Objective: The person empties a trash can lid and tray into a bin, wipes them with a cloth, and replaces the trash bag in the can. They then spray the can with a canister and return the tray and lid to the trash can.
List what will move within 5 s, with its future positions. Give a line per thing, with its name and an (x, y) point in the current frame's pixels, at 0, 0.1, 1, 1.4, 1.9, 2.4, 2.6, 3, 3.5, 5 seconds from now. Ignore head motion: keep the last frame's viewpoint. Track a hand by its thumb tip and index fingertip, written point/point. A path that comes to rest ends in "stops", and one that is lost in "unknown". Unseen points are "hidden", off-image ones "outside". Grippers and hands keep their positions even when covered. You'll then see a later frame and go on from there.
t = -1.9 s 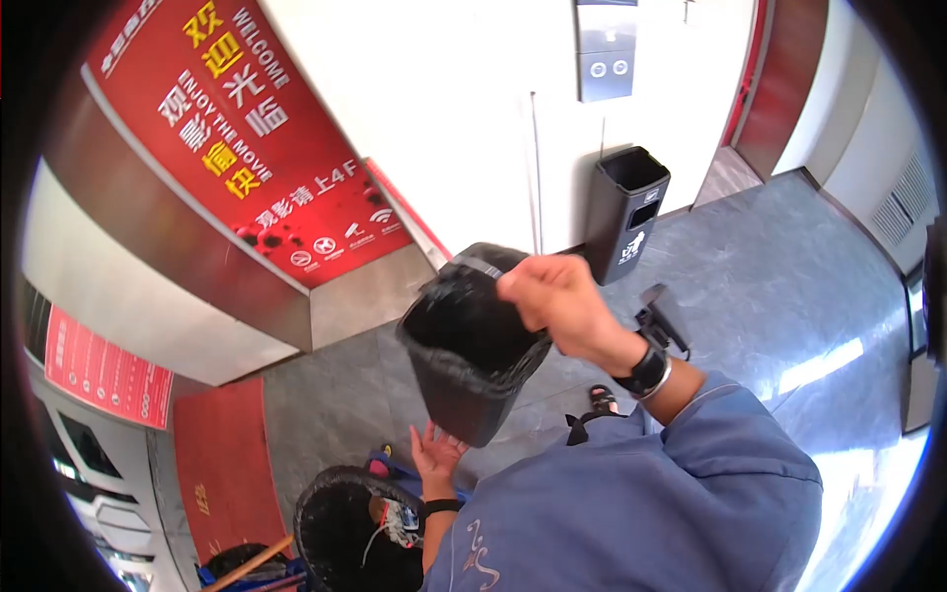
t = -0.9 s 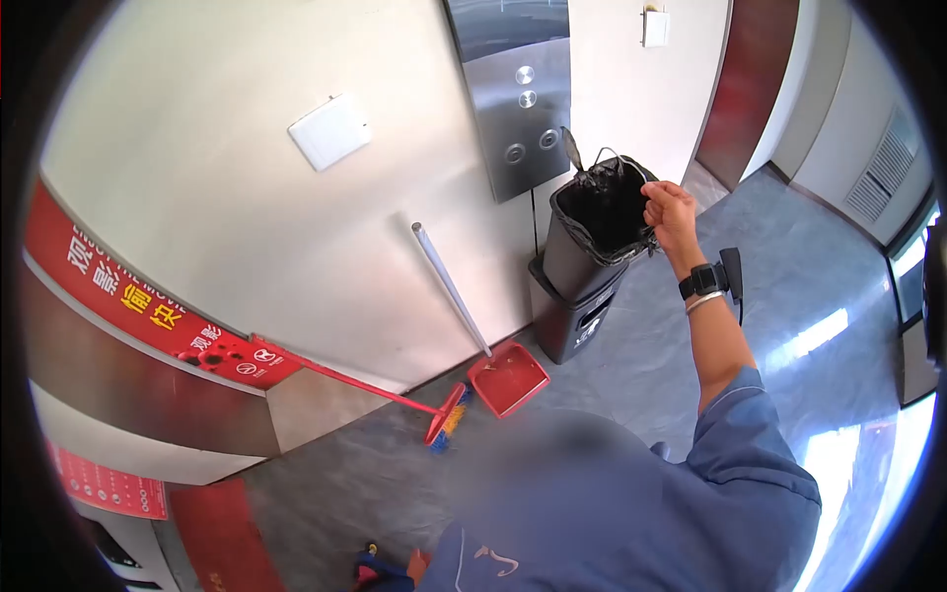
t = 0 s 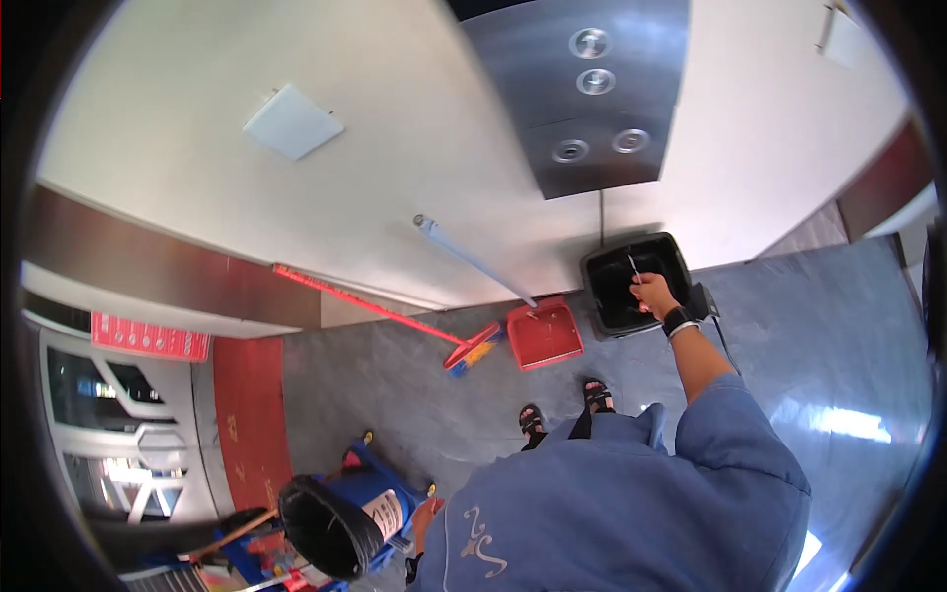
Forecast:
left hand: (431, 496)/(432, 495) (433, 509)/(435, 507) (455, 560)/(456, 557) outside outside outside outside outside outside (388, 565)/(383, 532)
right hand: (633, 290)/(631, 284) (633, 290)/(633, 284) (647, 267)/(642, 268) (500, 372)/(498, 369) (325, 503)/(325, 499) (306, 564)/(306, 561) (306, 552)/(307, 550) (344, 568)/(346, 569) outside/(340, 591) outside

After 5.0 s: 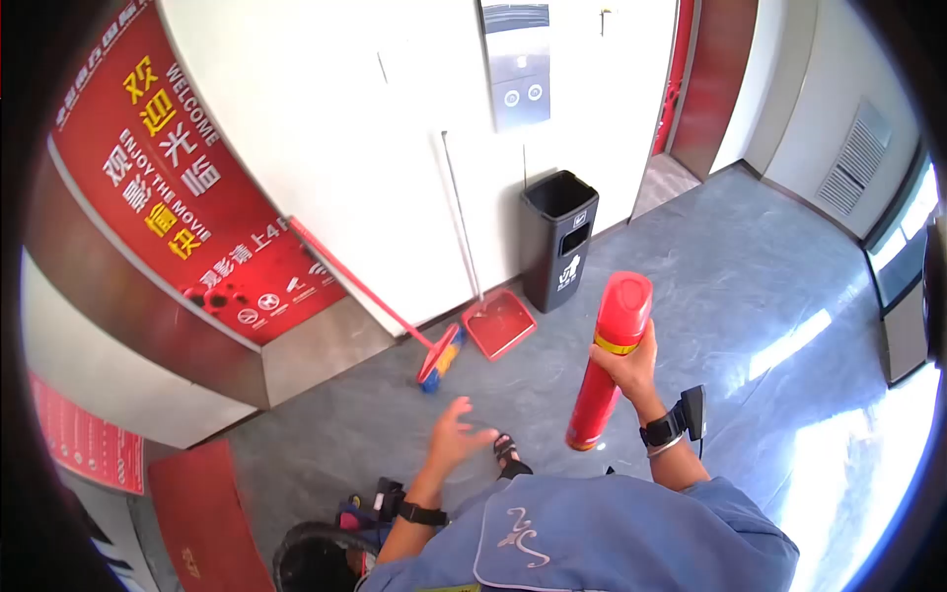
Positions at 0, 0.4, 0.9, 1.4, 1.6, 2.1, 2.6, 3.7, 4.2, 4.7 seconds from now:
red spray can: (608, 360) (594, 245) (577, 200) (596, 195) (599, 205) (601, 202) (611, 175) (425, 348) outside hidden
left hand: (497, 439)/(468, 403) (552, 337)/(525, 287) (562, 282)/(543, 252) (473, 353)/(458, 353) (444, 433)/(435, 439) (463, 387)/(456, 394) (473, 399)/(465, 405) (467, 356)/(412, 368) outside unknown
right hand: (602, 333)/(630, 302) (575, 217)/(610, 190) (575, 159)/(597, 143) (580, 183)/(580, 163) (583, 192)/(583, 173) (582, 189)/(581, 170) (595, 169)/(591, 146) (448, 365)/(376, 323) outside outside

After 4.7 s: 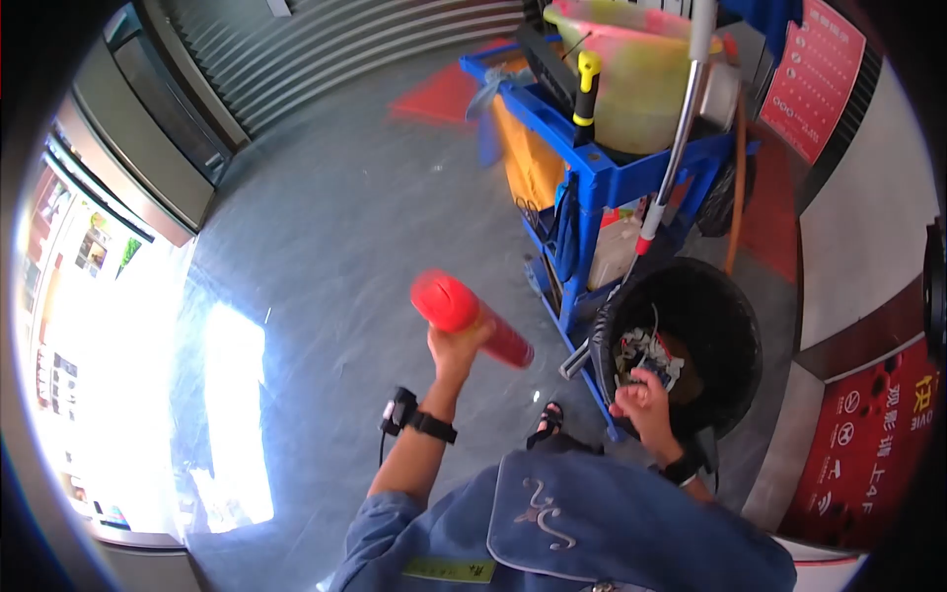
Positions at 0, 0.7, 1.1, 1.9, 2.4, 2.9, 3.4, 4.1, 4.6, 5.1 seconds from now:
red spray can: (471, 318) (501, 151) (493, 126) (557, 188) hidden hidden (566, 185) hidden hidden hidden
rectangular metal tray: (719, 95) hidden hidden hidden hidden hidden hidden (732, 108) (732, 91) (818, 311)
black perforated lid: (547, 67) (547, 67) (547, 67) (547, 67) (547, 67) (547, 67) (547, 67) (555, 77) (527, 36) (464, 90)
left hand: (491, 324)/(470, 306) (518, 159)/(503, 148) (509, 132)/(499, 121) (569, 194)/(563, 176) (592, 204)/(597, 192) unknown
right hand: (620, 395)/(630, 371) (643, 317)/(653, 318) (610, 300)/(618, 302) (600, 311)/(605, 313) (595, 316)/(601, 317) (603, 339)/(609, 340) (606, 311)/(613, 311) (717, 103)/(743, 110) (762, 97)/(753, 109) (836, 376)/(830, 358)

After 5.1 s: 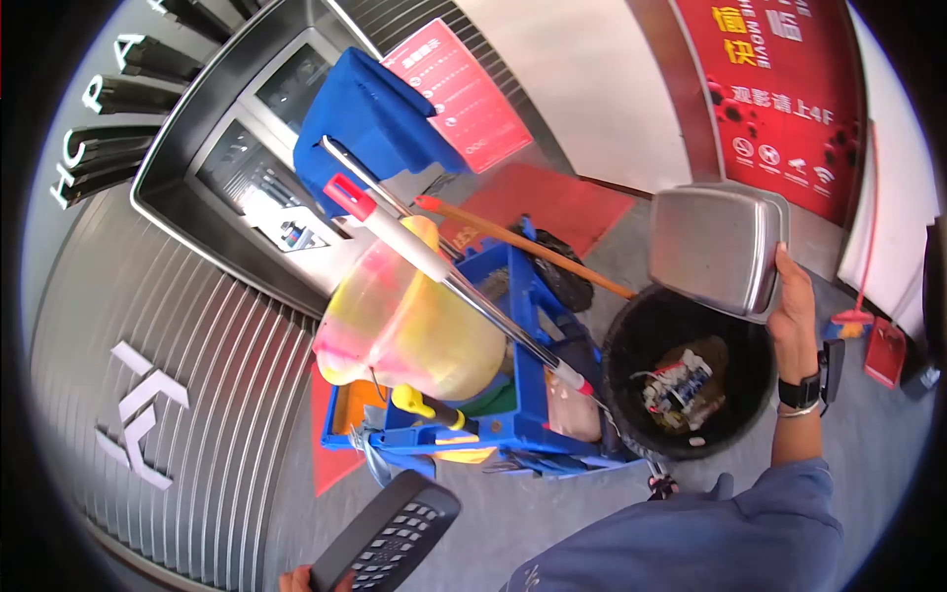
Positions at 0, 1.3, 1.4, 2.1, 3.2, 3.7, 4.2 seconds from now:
black perforated lid: (388, 539) (857, 434) (864, 420) hidden (880, 361) (865, 410) (901, 422)
left hand: (346, 576)/(308, 571) (926, 363)/(911, 391) unknown

